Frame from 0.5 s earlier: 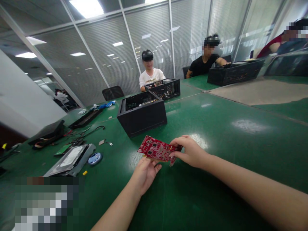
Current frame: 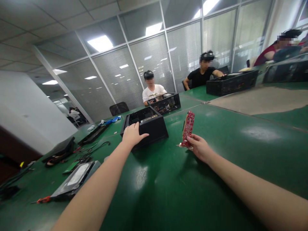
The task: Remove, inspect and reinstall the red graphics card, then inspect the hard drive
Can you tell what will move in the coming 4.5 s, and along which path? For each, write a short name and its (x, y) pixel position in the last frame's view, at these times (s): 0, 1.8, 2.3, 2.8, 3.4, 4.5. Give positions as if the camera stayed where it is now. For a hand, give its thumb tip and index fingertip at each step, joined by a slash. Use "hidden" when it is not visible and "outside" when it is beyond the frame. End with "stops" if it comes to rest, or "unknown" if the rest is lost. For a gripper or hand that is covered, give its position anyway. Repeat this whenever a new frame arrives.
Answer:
red graphics card: (188, 130) hidden (151, 151) hidden hidden hidden
open black computer case: (145, 126) hidden hidden (144, 165) (137, 128) (140, 128)
hard drive with white label and green circuit board: (77, 177) (77, 177) (77, 177) (77, 177) (81, 175) (167, 163)

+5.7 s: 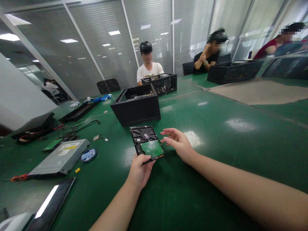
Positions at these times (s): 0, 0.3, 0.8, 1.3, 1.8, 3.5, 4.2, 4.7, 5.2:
hard drive with white label and green circuit board: (147, 144) (155, 144) (156, 150) (163, 150) (163, 143) (158, 147) (157, 152) (158, 150) (158, 148)
left hand: (151, 155)/(153, 140) (157, 157)/(158, 142) (143, 147)/(145, 140) (155, 150)/(154, 143) (150, 143)/(159, 144) unknown
right hand: (164, 140)/(163, 132) (162, 149)/(156, 140) (167, 151)/(158, 138) (177, 123)/(168, 128) (165, 138)/(163, 132) (163, 150)/(159, 136) (161, 149)/(158, 138) (162, 147)/(159, 139) (162, 146)/(159, 137)

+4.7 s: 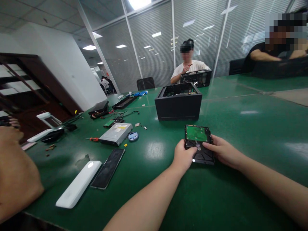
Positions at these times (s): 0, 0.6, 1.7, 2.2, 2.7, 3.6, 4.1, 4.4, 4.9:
hard drive with white label and green circuit board: (199, 144) (203, 141) (205, 138) (202, 137) (195, 136) (206, 133) (207, 133) (198, 133) (171, 122)
left hand: (197, 148)/(194, 143) (199, 147)/(195, 141) (194, 139)/(193, 138) (193, 137)/(192, 137) (185, 135)/(187, 136) (200, 148)/(181, 130) (204, 154)/(181, 129) (195, 149)/(176, 131) (165, 136)/(154, 118)

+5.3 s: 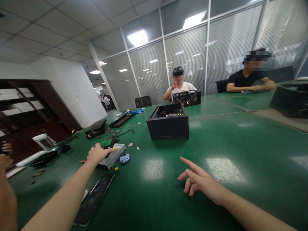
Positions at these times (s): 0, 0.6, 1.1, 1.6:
hard drive with white label and green circuit board: (105, 147) (108, 154) (109, 152) (111, 151)
left hand: (114, 148)/(101, 145) (113, 157)/(102, 151) (142, 135)/(135, 124) (170, 120)/(162, 118)

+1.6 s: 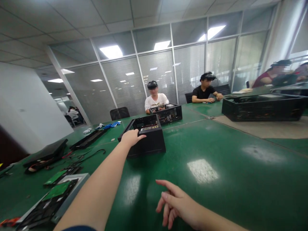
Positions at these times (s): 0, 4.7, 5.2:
red graphics card: hidden (168, 168) (174, 171)
open black computer case: (144, 135) outside (183, 229)
right hand: (162, 194)/(157, 183) (171, 172)/(166, 166) unknown

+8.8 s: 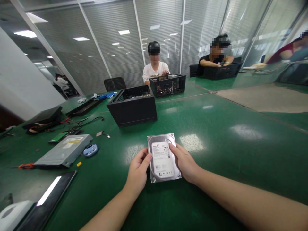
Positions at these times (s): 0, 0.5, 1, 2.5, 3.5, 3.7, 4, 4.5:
hard drive with white label and green circuit board: (164, 158) (168, 158) (168, 159) (164, 148) (157, 145) stops
left hand: (153, 154)/(154, 148) (156, 158)/(156, 151) (154, 162)/(156, 151) (153, 156)/(152, 146) (143, 156)/(145, 143) (144, 155)/(146, 143) (143, 154)/(146, 143) (142, 151)/(145, 143)
right hand: (170, 145)/(164, 144) (172, 142)/(167, 150) (173, 145)/(171, 154) (172, 142)/(167, 141) (173, 166)/(163, 138) stops

